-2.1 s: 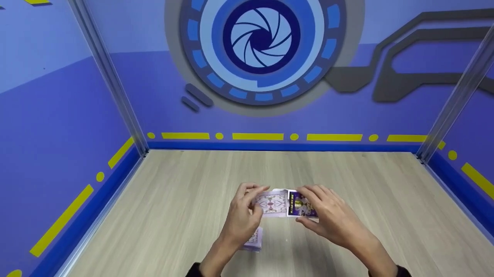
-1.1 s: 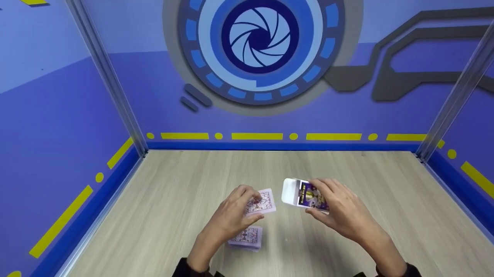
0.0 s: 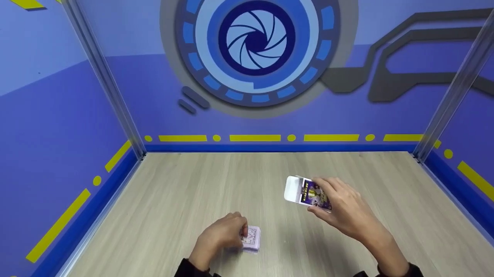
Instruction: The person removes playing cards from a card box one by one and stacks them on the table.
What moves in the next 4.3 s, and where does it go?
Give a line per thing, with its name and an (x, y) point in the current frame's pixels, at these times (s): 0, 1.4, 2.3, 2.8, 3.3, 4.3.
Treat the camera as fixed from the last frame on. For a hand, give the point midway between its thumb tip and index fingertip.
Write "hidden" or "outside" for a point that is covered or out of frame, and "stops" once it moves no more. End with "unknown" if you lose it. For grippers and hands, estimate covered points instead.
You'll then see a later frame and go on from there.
purple card box: (314, 195) (310, 198) (295, 209) (290, 213) (289, 214) (299, 205)
pink-backed playing card: hidden hidden hidden hidden (272, 216) (268, 205)
left hand: (243, 244) (255, 236) (274, 212) (274, 213) (272, 215) (264, 201)
right hand: (313, 197) (309, 201) (291, 212) (287, 217) (286, 218) (294, 210)

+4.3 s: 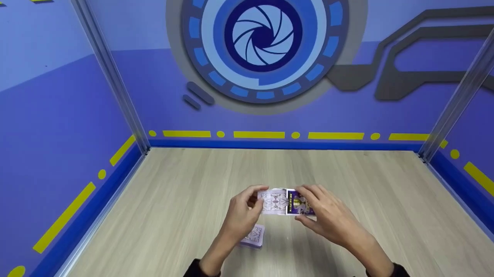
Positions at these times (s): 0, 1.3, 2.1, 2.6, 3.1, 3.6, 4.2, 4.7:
purple card box: (303, 202) (299, 206) (315, 194) (314, 196) stops
pink-backed playing card: (272, 202) (269, 206) (251, 224) (251, 233) (253, 235) stops
left hand: (268, 197) (276, 209) (251, 227) (252, 235) (252, 237) (254, 238) (255, 236) (261, 223)
right hand: (298, 207) (296, 209) (313, 197) (313, 198) stops

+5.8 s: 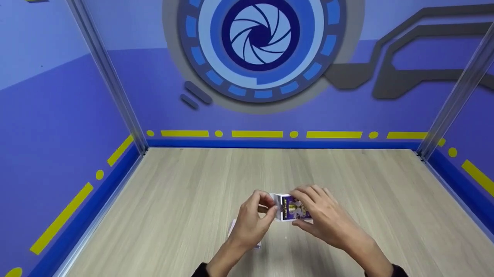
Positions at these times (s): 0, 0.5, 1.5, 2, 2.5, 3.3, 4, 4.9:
purple card box: (297, 208) (294, 209) (299, 204) (299, 204) (302, 204) (319, 190) stops
pink-backed playing card: hidden hidden (269, 204) (268, 204) (269, 203) (249, 219) (249, 232) (251, 234)
left hand: (278, 206) (278, 209) (271, 201) (275, 207) (275, 207) (251, 220) (251, 235) (257, 239)
right hand: (294, 211) (291, 214) (295, 208) (295, 209) (298, 207) (318, 194) stops

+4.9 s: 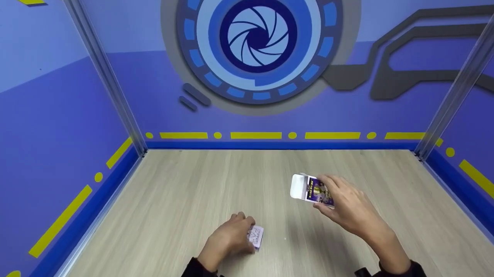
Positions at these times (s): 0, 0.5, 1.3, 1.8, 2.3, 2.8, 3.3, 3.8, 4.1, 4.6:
purple card box: (320, 191) (319, 192) (303, 201) (295, 209) (292, 211) (291, 212) (297, 207) (300, 204) (300, 204) (313, 193)
pink-backed playing card: hidden hidden hidden hidden hidden (273, 214) (268, 208) (267, 205) (268, 205) (255, 200)
left hand: (257, 240) (257, 240) (272, 206) (275, 213) (275, 212) (275, 213) (270, 204) (274, 208) (274, 207) (259, 202)
right hand: (318, 194) (318, 195) (302, 205) (293, 212) (290, 216) (289, 216) (295, 211) (297, 208) (297, 208) (311, 197)

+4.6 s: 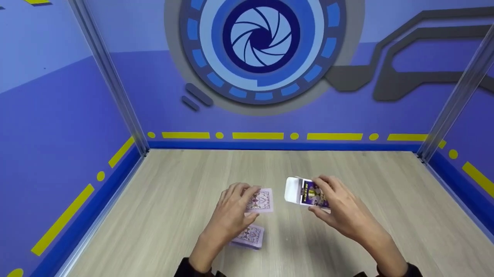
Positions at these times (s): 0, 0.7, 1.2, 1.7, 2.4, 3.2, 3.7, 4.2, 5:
purple card box: (315, 194) (319, 190) (322, 189) (321, 190) (320, 191) (319, 192) (314, 195) (303, 206) (295, 211)
pink-backed playing card: (257, 200) (249, 214) (251, 230) (250, 235) stops
left hand: (261, 203) (252, 214) (255, 233) (250, 238) (261, 242) (262, 230) (267, 201) (277, 210) (279, 210)
right hand: (313, 198) (319, 194) (320, 193) (320, 194) (318, 195) (317, 196) (313, 199) (300, 209) (292, 215)

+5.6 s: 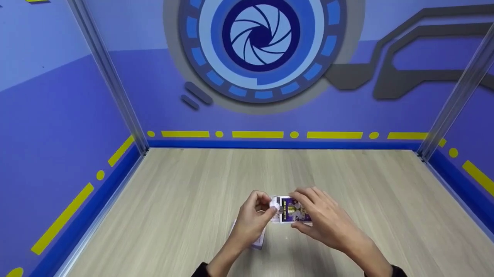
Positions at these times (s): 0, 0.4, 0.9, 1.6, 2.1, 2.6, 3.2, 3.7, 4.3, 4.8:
purple card box: (296, 209) (303, 203) (301, 204) (308, 197) (314, 191) (315, 191) (314, 192) stops
pink-backed playing card: (274, 210) (272, 202) (269, 203) (261, 198) (251, 206) (249, 224) (248, 233) (252, 234) stops
left hand: (276, 207) (269, 199) (279, 211) (265, 204) (254, 206) (251, 227) (250, 236) (260, 239) (263, 240) (264, 241)
right hand: (293, 212) (299, 207) (299, 208) (306, 199) (314, 195) (313, 194) (312, 196) stops

